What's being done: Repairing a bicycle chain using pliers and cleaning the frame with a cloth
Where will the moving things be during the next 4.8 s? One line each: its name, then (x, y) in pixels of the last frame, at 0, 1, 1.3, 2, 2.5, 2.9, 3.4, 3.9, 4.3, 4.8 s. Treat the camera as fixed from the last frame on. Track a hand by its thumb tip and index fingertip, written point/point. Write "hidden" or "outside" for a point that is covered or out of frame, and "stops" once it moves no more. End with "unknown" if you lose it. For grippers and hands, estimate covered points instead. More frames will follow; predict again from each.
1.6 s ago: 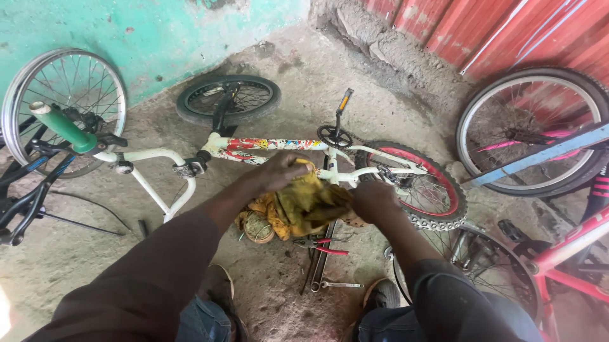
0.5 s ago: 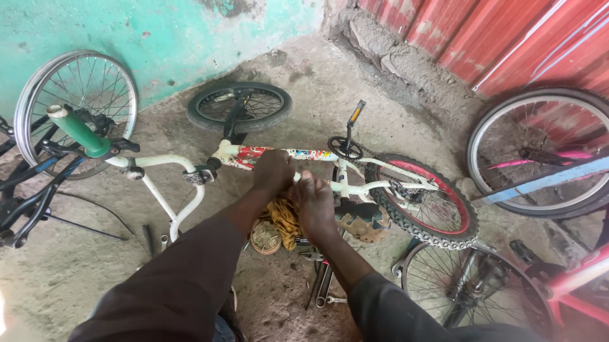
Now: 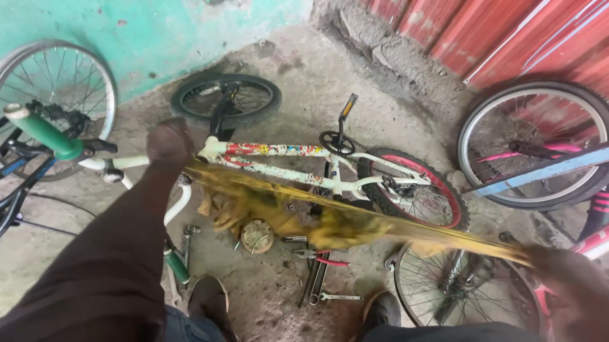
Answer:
stained yellow cloth: (333, 220) (410, 205) (335, 222) (324, 217) (315, 222) (329, 228) (185, 170) (433, 260) (310, 221) (337, 237)
crumpled yellow rag: (228, 211) (228, 211) (228, 211) (228, 211) (228, 211) (228, 211) (228, 211) (228, 211) (356, 189) (427, 126)
left hand: (187, 146)/(181, 140) (343, 209)/(338, 214) (351, 206)/(359, 206) (340, 162)/(330, 173) (339, 173)/(332, 184) (317, 148)/(309, 162) (173, 131)/(159, 140) (233, 194)/(232, 187) (347, 192)/(361, 181) (330, 226)/(335, 218)
right hand: (512, 257)/(503, 248) (539, 170)/(563, 169) (372, 204)/(369, 183) (337, 205)/(337, 216) (344, 225)/(348, 248) (333, 265)/(346, 292) unknown

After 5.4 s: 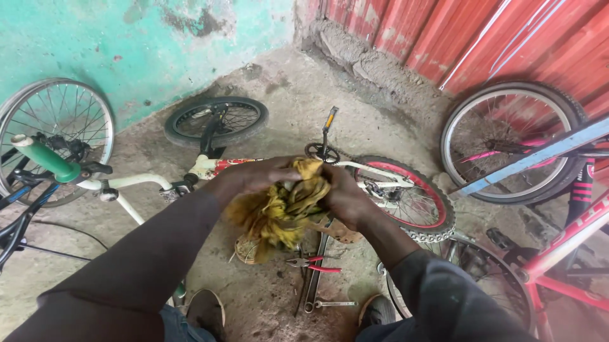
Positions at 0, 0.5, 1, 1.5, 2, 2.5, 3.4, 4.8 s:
stained yellow cloth: (309, 201) (324, 201) (322, 198) (322, 217) (323, 215) (360, 224) (327, 208) (307, 210)
crumpled yellow rag: (271, 217) (276, 183) (282, 193) (248, 148) (351, 121) (378, 167) hidden hidden
left hand: (301, 184)/(308, 173) (280, 152)/(278, 149) (268, 149)/(266, 155) (231, 101)/(231, 105) (306, 71)/(330, 76) (359, 188)/(358, 193) (299, 188)/(303, 193) (297, 186)/(306, 195)
right hand: (332, 196)/(330, 185) (339, 183)/(332, 177) (332, 202)/(347, 198) (347, 214)/(348, 213) (312, 209)/(302, 193) (380, 178)/(383, 162) (348, 189)/(349, 185) (313, 232)/(316, 221)

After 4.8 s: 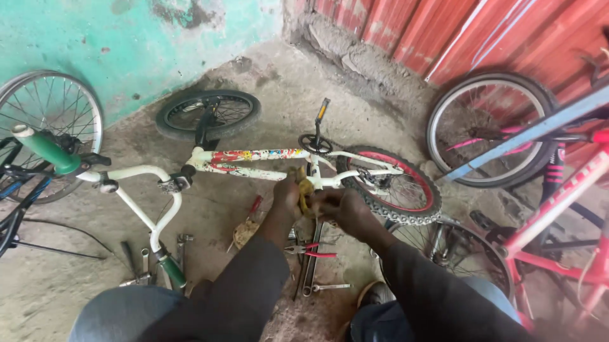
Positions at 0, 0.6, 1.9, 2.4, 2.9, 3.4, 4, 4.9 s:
stained yellow cloth: (304, 193) (309, 164) (310, 185) (306, 165) (326, 185) (326, 209) stops
folding hex key multi-tool: (285, 227) (285, 227) (285, 227) (285, 227) (285, 227) (285, 227) (276, 230) (315, 205)
left hand: (295, 170)/(304, 179) (249, 129)/(248, 130) (309, 157)/(307, 163) (285, 132)/(288, 135) (315, 166)/(311, 149) (270, 236)/(267, 231) (281, 267)/(282, 272) (317, 180)/(314, 180)
right hand: (314, 211)/(316, 201) (357, 161)/(364, 163) (326, 151)/(325, 159) (338, 146)/(337, 153) (341, 165)/(346, 162) (337, 246)/(338, 245) (277, 235)/(279, 229) (316, 212)/(322, 175)

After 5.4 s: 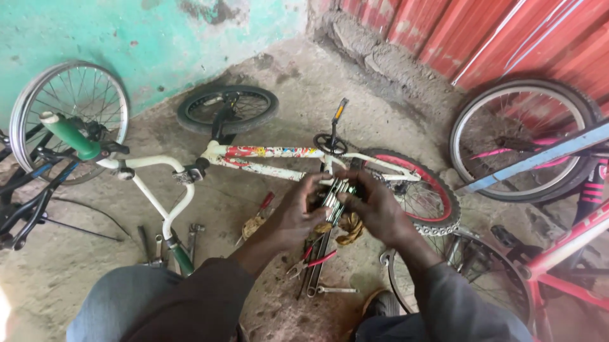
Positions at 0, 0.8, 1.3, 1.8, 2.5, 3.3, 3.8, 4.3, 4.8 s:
stained yellow cloth: (344, 226) (344, 226) (344, 226) (344, 226) (344, 226) (344, 226) (344, 226) (367, 210) (369, 207)
folding hex key multi-tool: (336, 198) (334, 183) (328, 174) (315, 195) (328, 196) (325, 203) hidden hidden hidden
left hand: (326, 214)/(326, 179) (318, 209)/(332, 187) (316, 183)/(319, 165) (301, 179)/(315, 190) (302, 190)/(314, 192) (309, 188)/(312, 186) (352, 179)/(342, 179) (374, 190)/(359, 188) (372, 196)/(360, 195)
right hand: (342, 203)/(337, 181) (351, 184)/(341, 185) (337, 191)/(345, 185) (311, 232)/(311, 192) (318, 232)/(315, 201) (317, 234)/(313, 196) (382, 199)/(373, 213) (377, 193)/(357, 197) (367, 194)/(355, 204)

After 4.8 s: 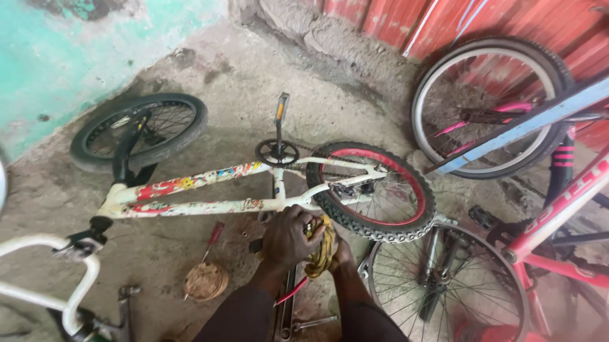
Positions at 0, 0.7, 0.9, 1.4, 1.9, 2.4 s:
stained yellow cloth: (322, 247) (313, 250) (312, 253) (308, 257) (292, 268) (292, 268)
folding hex key multi-tool: hidden (347, 201) (330, 201) (336, 205) (306, 213) (260, 275)
left hand: (325, 229)/(310, 228) (320, 229)/(308, 228) (320, 230)/(308, 229) (319, 230)/(306, 228) (300, 209)/(298, 218) (250, 259)/(259, 261)
right hand: (326, 211)/(315, 223) (344, 203)/(344, 217) (341, 187)/(331, 204) (335, 192)/(338, 206) (314, 211)/(317, 214) (249, 283)/(257, 271)

